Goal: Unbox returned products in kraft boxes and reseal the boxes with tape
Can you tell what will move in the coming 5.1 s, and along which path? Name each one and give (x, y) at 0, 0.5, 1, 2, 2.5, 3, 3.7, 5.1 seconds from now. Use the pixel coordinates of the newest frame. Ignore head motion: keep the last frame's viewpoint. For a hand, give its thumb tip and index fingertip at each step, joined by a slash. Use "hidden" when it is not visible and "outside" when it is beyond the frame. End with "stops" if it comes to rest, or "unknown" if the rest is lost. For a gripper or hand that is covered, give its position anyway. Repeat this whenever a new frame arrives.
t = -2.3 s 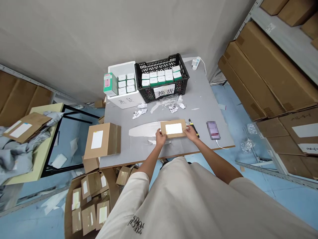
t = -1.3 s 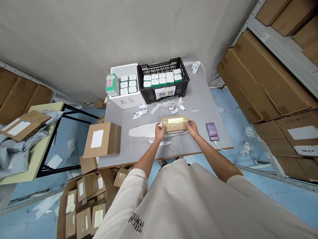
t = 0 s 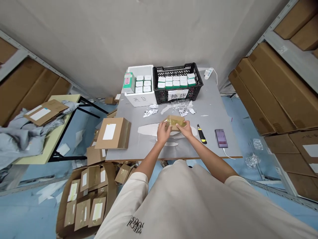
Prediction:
small taped kraft box: (175, 123) (182, 123) (186, 124) (176, 127) (185, 129) (186, 128) (186, 129) (181, 130)
black and yellow utility knife: (202, 135) (202, 135) (202, 135) (202, 135) (202, 135) (204, 130) (211, 122) (178, 130)
left hand: (169, 127)/(168, 123) (177, 127)/(177, 122) (180, 131)/(185, 126) (166, 132)/(165, 127) (174, 134)/(172, 128) (179, 139)/(182, 133) (178, 140)/(182, 134) (175, 142)/(180, 135)
right hand: (177, 126)/(182, 123) (188, 125)/(189, 122) (192, 126)/(195, 124) (186, 131)/(187, 129) (199, 133)/(200, 132) (201, 138)/(202, 135) (208, 125)/(206, 125) (183, 130)/(180, 128)

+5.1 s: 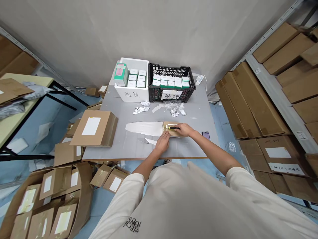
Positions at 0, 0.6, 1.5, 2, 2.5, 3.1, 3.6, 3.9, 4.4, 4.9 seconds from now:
black and yellow utility knife: (174, 128) (188, 128) (208, 129) (209, 130) (203, 128) (211, 136) (210, 138) (210, 136) (204, 133) (203, 131)
left hand: (167, 142)/(172, 135) (168, 141)/(171, 133) (177, 137)/(180, 131) (180, 136)/(182, 129) (180, 137)/(182, 130) (180, 136)/(182, 130) (181, 136)/(183, 130) (182, 131)/(184, 125) (181, 128)/(182, 123) (180, 128)/(182, 122)
right hand: (175, 130)/(173, 128) (187, 130)/(186, 129) (205, 131)/(203, 132) (203, 133)/(200, 132) (198, 131)/(196, 131) (201, 137)/(198, 139) (202, 139)/(199, 141) (202, 136)/(200, 137) (199, 138)/(196, 133) (198, 136)/(195, 131)

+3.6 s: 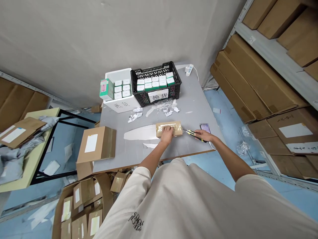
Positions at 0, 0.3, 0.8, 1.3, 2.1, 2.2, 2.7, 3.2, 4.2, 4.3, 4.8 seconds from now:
small taped kraft box: (169, 129) (169, 129) (168, 129) (168, 128) (169, 129) (169, 129) (168, 129) (164, 131) (163, 127) (163, 127) (159, 128)
black and yellow utility knife: (194, 135) (194, 132) (189, 131) (188, 129) (189, 124) (191, 124) (175, 122) (173, 126) (179, 126) (179, 126) (175, 130)
left hand: (173, 136)/(174, 129) (173, 131)/(174, 124) (172, 127)/(173, 122) (171, 127)/(172, 121) (172, 127)/(172, 122) (172, 128)/(172, 122) (164, 137)/(165, 131) (157, 132)/(157, 128) (171, 134)/(166, 124) (169, 136)/(167, 124) (162, 135)/(165, 127)
right hand: (194, 135)/(193, 136) (194, 132)/(193, 133) (192, 134)/(188, 129) (190, 132)/(187, 128) (191, 127)/(189, 122) (193, 127)/(191, 122) (176, 126)/(175, 123) (173, 129)/(173, 126) (177, 126)/(179, 126) (178, 126)/(179, 126) (172, 127)/(174, 128)

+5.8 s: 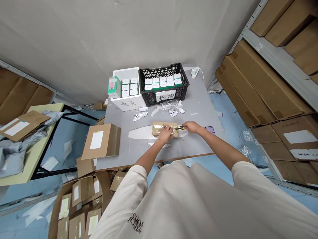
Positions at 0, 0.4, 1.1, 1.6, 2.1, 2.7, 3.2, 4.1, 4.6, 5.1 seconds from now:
small taped kraft box: (165, 129) (165, 130) (164, 129) (165, 129) (165, 130) (164, 131) (165, 131) (165, 131) (170, 136) (171, 131)
black and yellow utility knife: (182, 127) (185, 131) (186, 134) (187, 130) (185, 132) (184, 131) (185, 130) (179, 128) (183, 125) (185, 130)
left hand: (171, 136)/(173, 130) (171, 136)/(173, 130) (170, 135)/(173, 129) (167, 129)/(170, 123) (168, 129)/(169, 124) (168, 130)/(169, 124) (168, 129)/(169, 124) (161, 138)/(158, 130) (164, 133)/(160, 129) (166, 138)/(158, 128)
right hand: (184, 128)/(184, 129) (186, 133)/(189, 135) (189, 135)/(189, 137) (189, 131)/(186, 131) (186, 135)/(183, 131) (185, 134)/(182, 130) (185, 132)/(182, 127) (180, 132)/(179, 128) (182, 129)/(182, 126) (184, 133)/(185, 130)

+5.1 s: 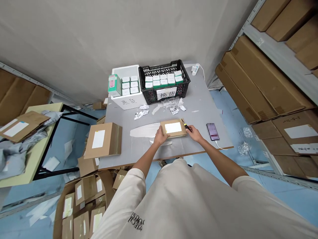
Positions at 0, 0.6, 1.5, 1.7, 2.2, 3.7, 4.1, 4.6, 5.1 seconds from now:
black and yellow utility knife: (187, 127) (190, 123) (175, 126) (173, 125) (172, 126) (201, 122) (199, 124) (195, 122) (195, 125)
left hand: (168, 135)/(160, 125) (166, 131)/(161, 126) (166, 139)/(168, 130) (165, 139)/(168, 130) (165, 139)/(167, 131) (169, 136)/(170, 129) (179, 132)/(178, 126) stops
right hand: (187, 130)/(187, 128) (189, 124)/(189, 123) (175, 127)/(174, 128) (172, 127)/(172, 128) (171, 126)/(172, 127) (203, 123)/(205, 126) (200, 126)/(200, 126) (198, 122)/(195, 122) (197, 126)/(196, 128)

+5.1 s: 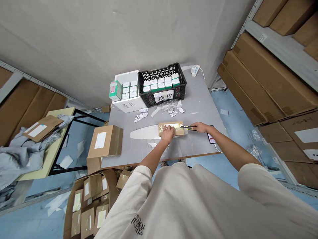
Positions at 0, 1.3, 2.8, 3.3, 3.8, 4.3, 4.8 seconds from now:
small taped kraft box: (171, 129) (171, 129) (171, 128) (171, 129) (171, 127) (170, 125) (168, 124)
black and yellow utility knife: (190, 127) (193, 130) (191, 126) (183, 121) (180, 122) (178, 125) (179, 132)
left hand: (173, 135)/(175, 129) (172, 129)/(174, 123) (171, 128)/(173, 123) (173, 133)/(172, 126) (167, 133)/(167, 130) (167, 126)/(168, 122) (171, 127)/(169, 121)
right hand: (192, 129)/(191, 131) (195, 131)/(193, 131) (195, 127)/(192, 122) (185, 124)/(183, 120) (181, 125)/(180, 122) (177, 128)/(179, 126) (175, 127)/(178, 129)

